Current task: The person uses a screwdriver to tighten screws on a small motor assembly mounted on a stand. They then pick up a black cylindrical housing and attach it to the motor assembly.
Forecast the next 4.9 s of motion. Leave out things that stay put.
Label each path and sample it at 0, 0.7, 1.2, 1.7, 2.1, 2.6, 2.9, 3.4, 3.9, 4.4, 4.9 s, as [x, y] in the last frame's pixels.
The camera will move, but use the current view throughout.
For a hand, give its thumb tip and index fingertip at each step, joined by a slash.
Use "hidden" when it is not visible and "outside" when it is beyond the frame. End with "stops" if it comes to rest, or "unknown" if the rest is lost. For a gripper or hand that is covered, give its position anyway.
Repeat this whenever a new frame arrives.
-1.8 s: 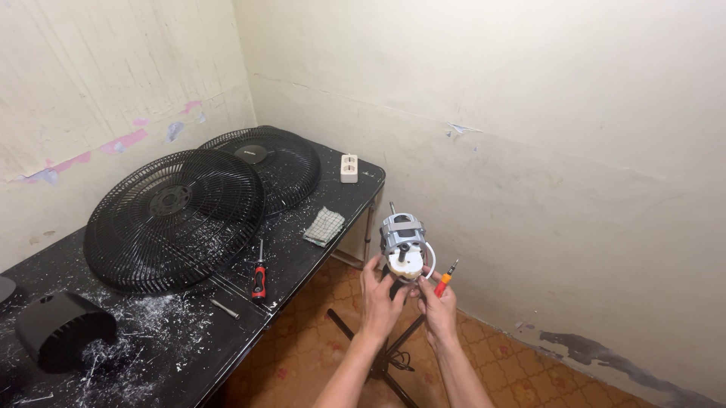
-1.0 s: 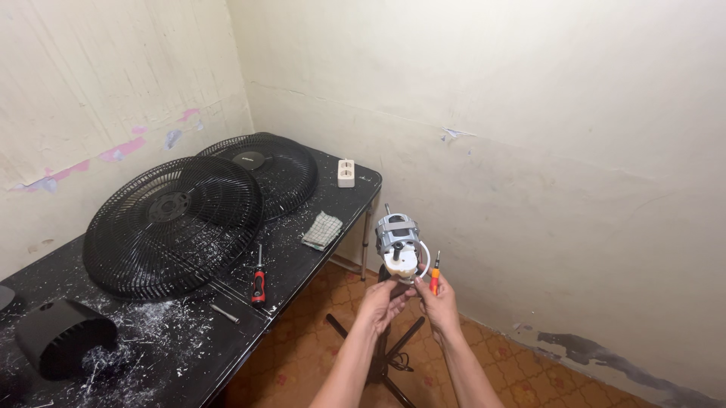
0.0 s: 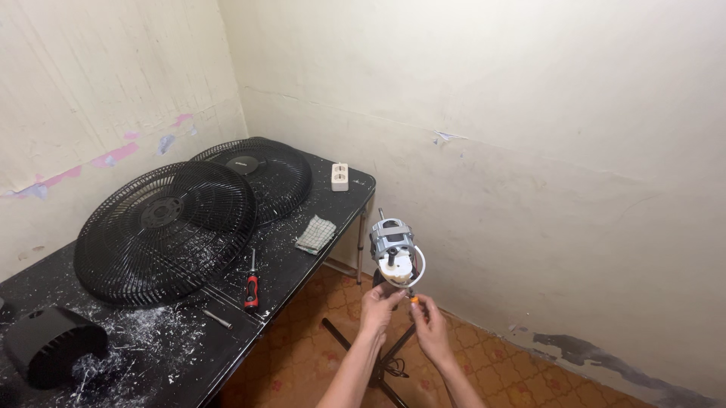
small red and orange screwdriver: [414, 301] [409, 305] [408, 305] [402, 300] [400, 305] stops
left hand: [403, 292]/[402, 286] [406, 293]/[406, 286] [400, 290]/[401, 288] [396, 288]/[397, 287] [393, 287]/[395, 285] stops
right hand: [413, 305]/[412, 298] [404, 310]/[410, 301] [404, 307]/[410, 300] [400, 305]/[404, 297] [394, 305]/[401, 293] [404, 303]/[398, 294] [399, 317]/[399, 306] [401, 309]/[382, 303] [399, 311]/[382, 302] [397, 302]/[372, 301] [400, 309]/[389, 302]

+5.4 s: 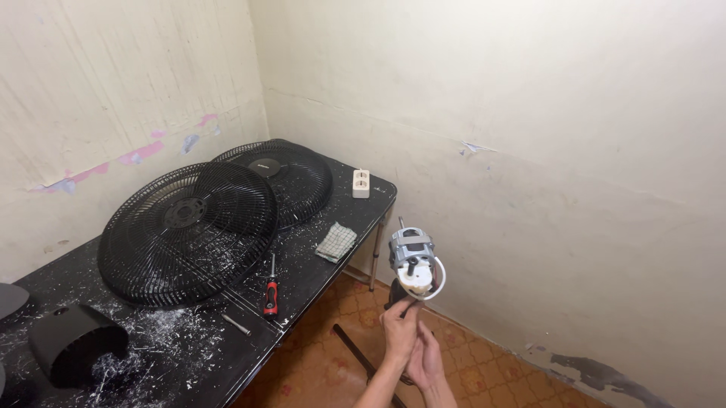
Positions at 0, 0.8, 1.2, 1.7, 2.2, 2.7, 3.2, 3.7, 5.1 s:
right hand: [419, 325]/[403, 319] [423, 315]/[399, 311] [424, 320]/[411, 308] [425, 317]/[403, 316] [411, 323]/[414, 313] [409, 320]/[418, 312] [411, 320]/[418, 311] [412, 325]/[416, 318] [415, 318]/[422, 317]

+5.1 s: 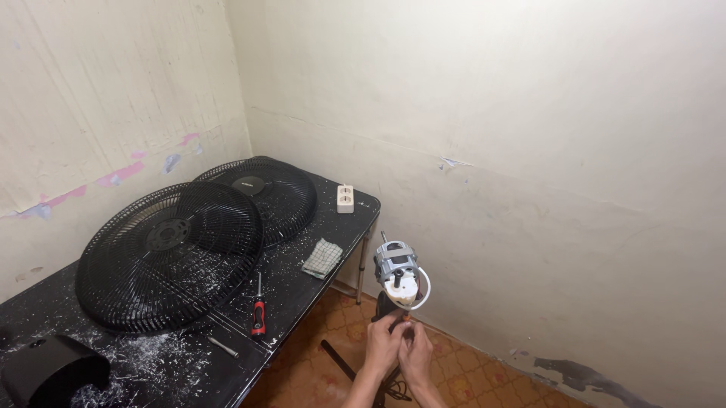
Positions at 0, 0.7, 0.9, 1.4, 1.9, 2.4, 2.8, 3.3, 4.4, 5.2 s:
small red and orange screwdriver: hidden hidden [407, 320] [392, 337] [251, 375] [193, 383] [198, 383] [194, 389] stops
left hand: [404, 321]/[405, 309] [403, 318]/[400, 306] [407, 318]/[401, 306] [393, 340]/[391, 325] [247, 365]/[225, 345] [219, 381]/[187, 360] [228, 387]/[183, 358] [217, 390]/[176, 360] outside outside
right hand: [401, 331]/[408, 329] [402, 334]/[405, 324] [401, 334]/[404, 324] [385, 351]/[391, 338] [327, 383]/[328, 371] [263, 356]/[262, 348] [221, 367]/[218, 357] [207, 388]/[203, 352] [206, 392]/[204, 352] [202, 387]/[201, 360]

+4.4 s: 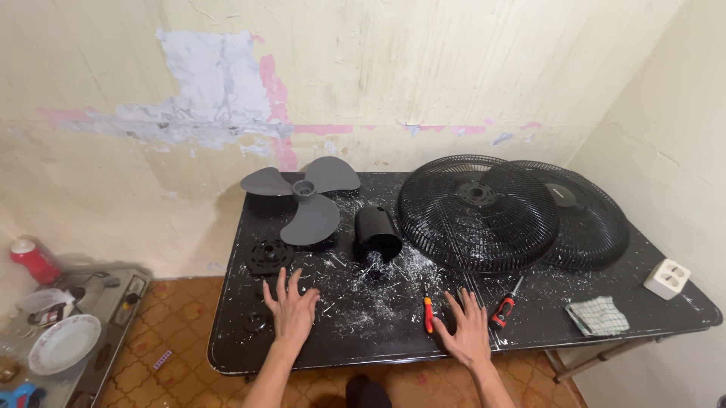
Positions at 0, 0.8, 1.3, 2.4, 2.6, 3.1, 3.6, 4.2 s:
small red and orange screwdriver: [428, 309] [428, 309] [431, 301] outside outside outside outside outside
tiny metal screw: hidden [371, 304] [368, 302] [477, 332] [507, 344] [578, 391] outside hidden
left hand: [318, 296]/[316, 293] [369, 308]/[370, 300] [363, 299]/[368, 299] [468, 332]/[471, 328] [497, 351]/[502, 343] [569, 392]/[572, 381] outside outside
right hand: [434, 319]/[449, 291] [440, 315]/[453, 297] [431, 307]/[437, 303] outside outside outside outside outside

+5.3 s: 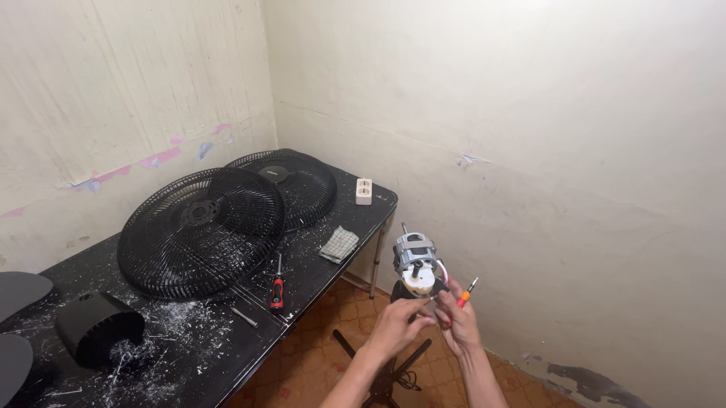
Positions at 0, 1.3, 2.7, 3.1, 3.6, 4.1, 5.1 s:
small red and orange screwdriver: [463, 300] [468, 302] [478, 298] [467, 287] [460, 280] [454, 283] [454, 278]
left hand: [431, 322]/[428, 315] [428, 304]/[432, 296] [436, 313]/[446, 291] [438, 307]/[442, 291] [444, 307]/[440, 296] [442, 303]/[438, 296] [437, 296]/[432, 294]
right hand: [444, 293]/[442, 276] [454, 296]/[453, 288] [466, 298]/[463, 302] [454, 290]/[451, 289] [448, 284]/[448, 281] stops

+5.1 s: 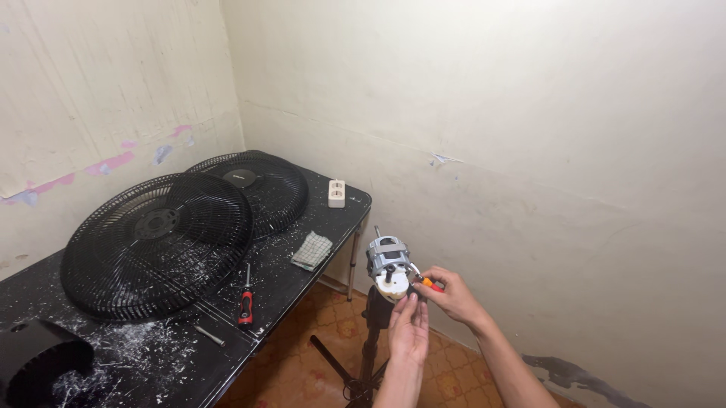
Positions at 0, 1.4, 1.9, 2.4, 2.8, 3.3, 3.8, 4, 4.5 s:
small red and orange screwdriver: [428, 282] [431, 286] [434, 284] [434, 294] [434, 297] [437, 309] [439, 317] [448, 320] [437, 316]
left hand: [412, 300]/[407, 298] [411, 301]/[409, 296] [410, 299]/[408, 296] [407, 299]/[407, 298] [394, 308]/[374, 294] [409, 305]/[406, 272] [409, 304]/[407, 274] stops
right hand: [417, 287]/[417, 284] [419, 290]/[419, 289] [422, 287]/[416, 281] [415, 295]/[423, 285] [420, 294]/[428, 287] [423, 299]/[429, 304] [423, 306]/[431, 309] [429, 307]/[438, 316] [421, 296]/[428, 295]

